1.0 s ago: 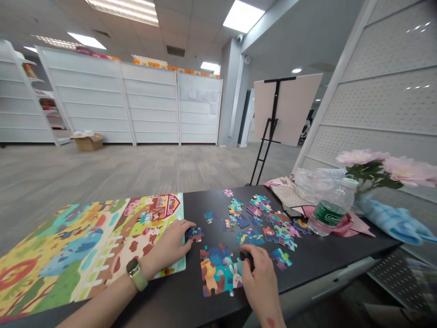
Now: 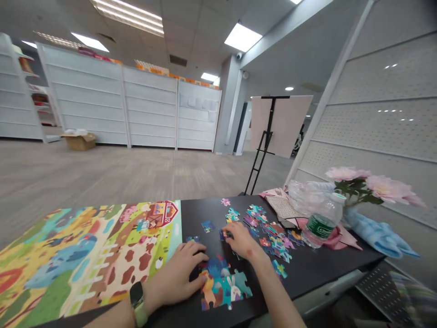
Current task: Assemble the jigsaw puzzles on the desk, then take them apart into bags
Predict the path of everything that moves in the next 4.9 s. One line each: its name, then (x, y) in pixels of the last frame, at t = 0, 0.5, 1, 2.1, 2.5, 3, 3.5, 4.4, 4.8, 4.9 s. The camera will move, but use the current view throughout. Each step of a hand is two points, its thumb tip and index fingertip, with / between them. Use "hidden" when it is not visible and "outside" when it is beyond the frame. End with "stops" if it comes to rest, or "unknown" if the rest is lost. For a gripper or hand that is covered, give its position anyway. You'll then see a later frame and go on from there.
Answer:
blue puzzle piece with orange detail: (225, 235) (214, 246) (220, 245) (208, 239) stops
teal and orange leaf puzzle piece: (231, 218) (231, 218) (231, 218) (230, 215) (235, 209) (260, 299) (211, 326) (211, 309) stops
left hand: (205, 278)/(211, 264) (205, 278)/(213, 259) (208, 276)/(222, 258) (202, 268)/(214, 262) (200, 262)/(208, 260) (207, 282)/(213, 277) (210, 293)/(215, 284) (212, 296)/(216, 281) (210, 279)/(215, 268) (210, 279)/(215, 268)
right hand: (231, 239)/(221, 230) (222, 252)/(215, 250) (233, 264)/(215, 251) (228, 217)/(228, 212) (235, 208)/(234, 201) (261, 304)/(267, 290) outside/(220, 323) outside outside outside

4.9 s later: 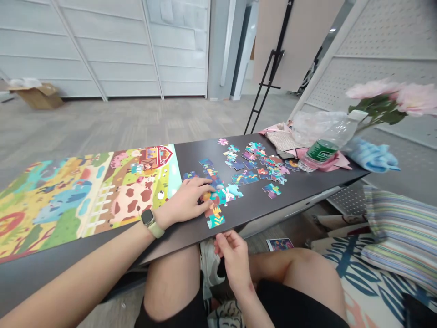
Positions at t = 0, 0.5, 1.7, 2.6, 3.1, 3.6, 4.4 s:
dark blue patterned puzzle piece: (190, 176) (190, 176) (190, 176) (190, 176) (190, 176) (190, 176) (199, 179)
left hand: (212, 201)/(217, 193) (213, 201)/(217, 193) (212, 200)/(218, 195) (210, 212)/(216, 197) (212, 210)/(218, 198) (213, 203)/(220, 196) (197, 183)/(198, 174)
right hand: (218, 233)/(218, 244) (249, 266)/(239, 277) (332, 215)/(331, 216) (253, 181)/(247, 177) (252, 177)/(246, 173) (264, 174)/(256, 172) (225, 211)/(219, 207)

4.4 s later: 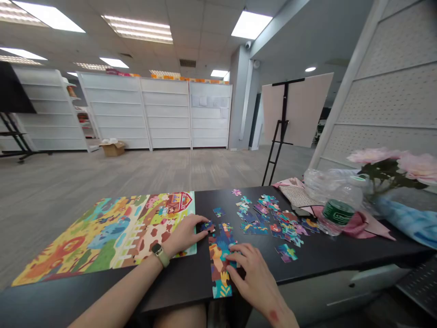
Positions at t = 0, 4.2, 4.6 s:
brown puzzle piece with teal edge: (203, 226) (212, 216) (214, 223)
left hand: (207, 232)/(209, 223) (208, 226)/(213, 208) (208, 233)/(216, 211)
right hand: (230, 266)/(224, 262) (256, 253)/(249, 254) (244, 238)/(240, 230)

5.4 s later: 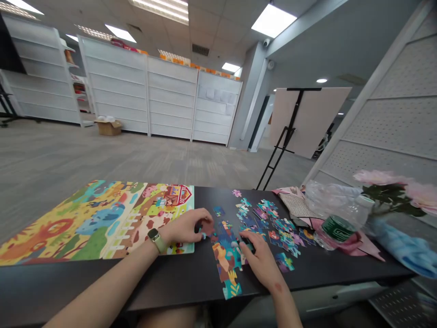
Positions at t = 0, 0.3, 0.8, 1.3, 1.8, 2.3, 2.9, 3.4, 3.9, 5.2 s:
brown puzzle piece with teal edge: (206, 228) (207, 239) (208, 239) (207, 246) (205, 242) (207, 246) (206, 246) (207, 245) (209, 254) (210, 261)
left hand: (200, 235)/(213, 222) (196, 244)/(216, 234) (205, 254)/(218, 232) (202, 257)/(217, 243) (210, 235)/(207, 231) (204, 242)/(206, 241) (213, 251)/(211, 243) (210, 255)/(209, 245) (210, 275)/(213, 253) (206, 257)/(213, 243)
right hand: (243, 243)/(239, 236) (243, 243)/(239, 235) (243, 243)/(239, 235) (243, 243)/(239, 235) (243, 243)/(239, 235) (243, 243)/(240, 235) (243, 243)/(239, 235) (243, 243)/(239, 236) (232, 254)/(235, 236) (247, 246)/(240, 239)

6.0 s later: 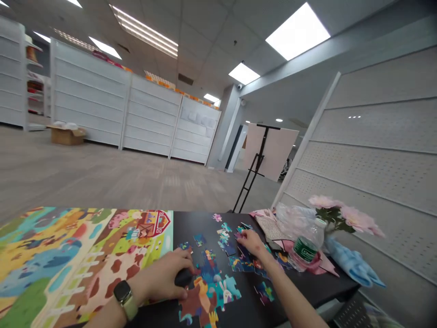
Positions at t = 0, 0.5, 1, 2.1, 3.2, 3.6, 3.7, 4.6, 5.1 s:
brown and blue puzzle piece: (240, 236) (240, 236) (233, 237) (189, 275) stops
dark blue patterned puzzle piece: (185, 247) (185, 247) (185, 247) (185, 247) (185, 247) (185, 247) (185, 247) (186, 250) (185, 260)
left hand: (184, 301)/(196, 278) (188, 281)/(192, 271) (185, 257)/(189, 253) (188, 265)/(195, 268) (184, 271)/(182, 271) (187, 286)/(188, 274) (188, 282)/(190, 272) (182, 258)/(186, 249) (182, 267)/(187, 265)
right hand: (238, 233)/(240, 229) (241, 235)/(243, 231) (228, 233)/(231, 236) (229, 274)/(226, 276) stops

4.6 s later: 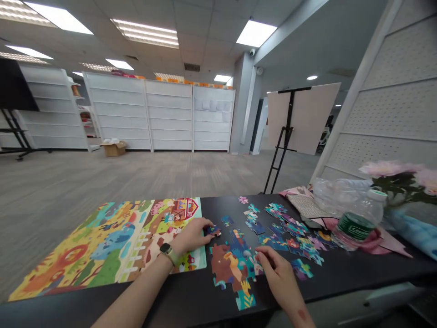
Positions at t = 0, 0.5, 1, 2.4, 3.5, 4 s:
dark blue patterned puzzle piece: (214, 231) (213, 239) (213, 241) (214, 241) (214, 241) hidden
left hand: (211, 238)/(214, 230) (211, 245)/(216, 243) (211, 244)/(214, 246) (208, 232)/(217, 233) (218, 249)/(222, 243) (218, 248)/(222, 243)
right hand: (258, 253)/(254, 254) (259, 253)/(255, 253) (259, 253)/(255, 254) (260, 253)/(256, 254) (261, 235)/(258, 226) (301, 245)/(297, 237)

